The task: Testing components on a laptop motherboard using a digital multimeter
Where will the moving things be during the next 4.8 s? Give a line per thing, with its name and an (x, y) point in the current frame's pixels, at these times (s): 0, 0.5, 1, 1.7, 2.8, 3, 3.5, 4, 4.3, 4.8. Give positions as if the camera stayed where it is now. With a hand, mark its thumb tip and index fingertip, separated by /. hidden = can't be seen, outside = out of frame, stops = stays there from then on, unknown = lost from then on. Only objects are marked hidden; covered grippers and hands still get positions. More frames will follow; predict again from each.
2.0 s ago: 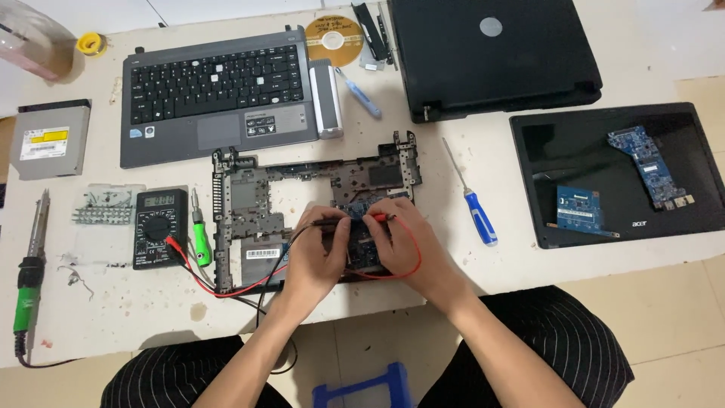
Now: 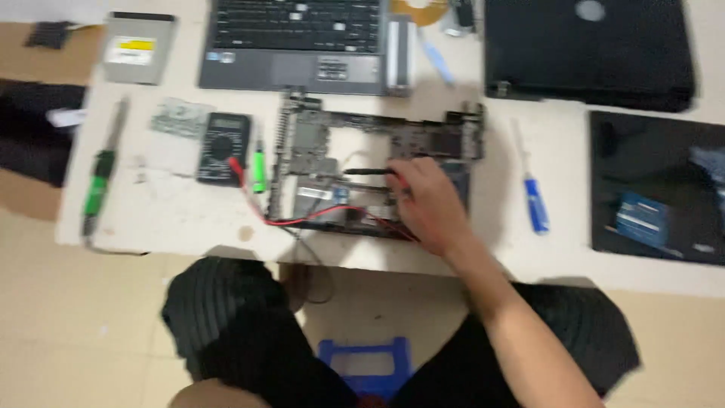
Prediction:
red multimeter probe: (401, 182) (384, 189) (385, 187) (439, 175) (430, 188) (429, 188) (424, 191) (425, 190) (421, 194) (439, 185)
black multimeter probe: (369, 171) (350, 179) (350, 177) (351, 160) (364, 172) (367, 172) (368, 173) (369, 174) (367, 174) (360, 170)
right hand: (386, 178)/(389, 169) (369, 185)/(371, 176) (372, 185)/(370, 175) (414, 165)/(408, 153) (413, 183)/(408, 187) (412, 184)/(409, 188) (406, 188)/(407, 190) (408, 186)/(408, 190) (404, 188)/(404, 193) (417, 180)/(416, 190)

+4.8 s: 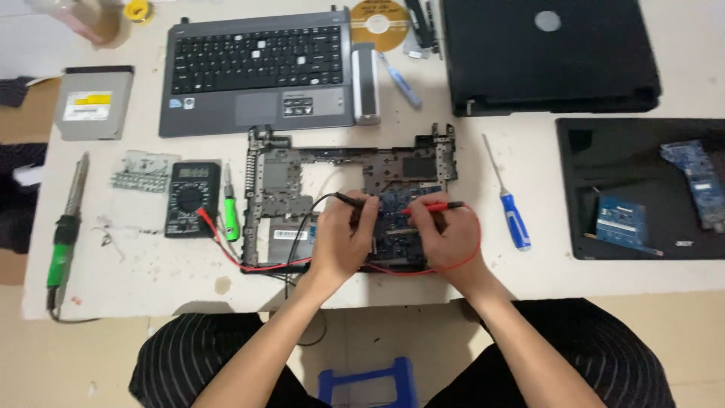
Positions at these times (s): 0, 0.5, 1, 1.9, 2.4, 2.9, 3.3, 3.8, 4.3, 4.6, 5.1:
black multimeter probe: (352, 202) (352, 202) (355, 205) (366, 210) stops
left hand: (377, 197)/(380, 217) (377, 195)/(380, 204) (378, 199)/(380, 199) (385, 200)/(388, 195) stops
right hand: (411, 205)/(412, 215) (418, 198)/(419, 206) (419, 198)/(420, 202) (416, 200)/(416, 200) (412, 203)/(414, 201) (412, 198)/(414, 197) (411, 200)/(413, 199) (426, 198)/(427, 202) (422, 201)/(423, 202) (426, 197)/(427, 199) (430, 194)/(426, 199)

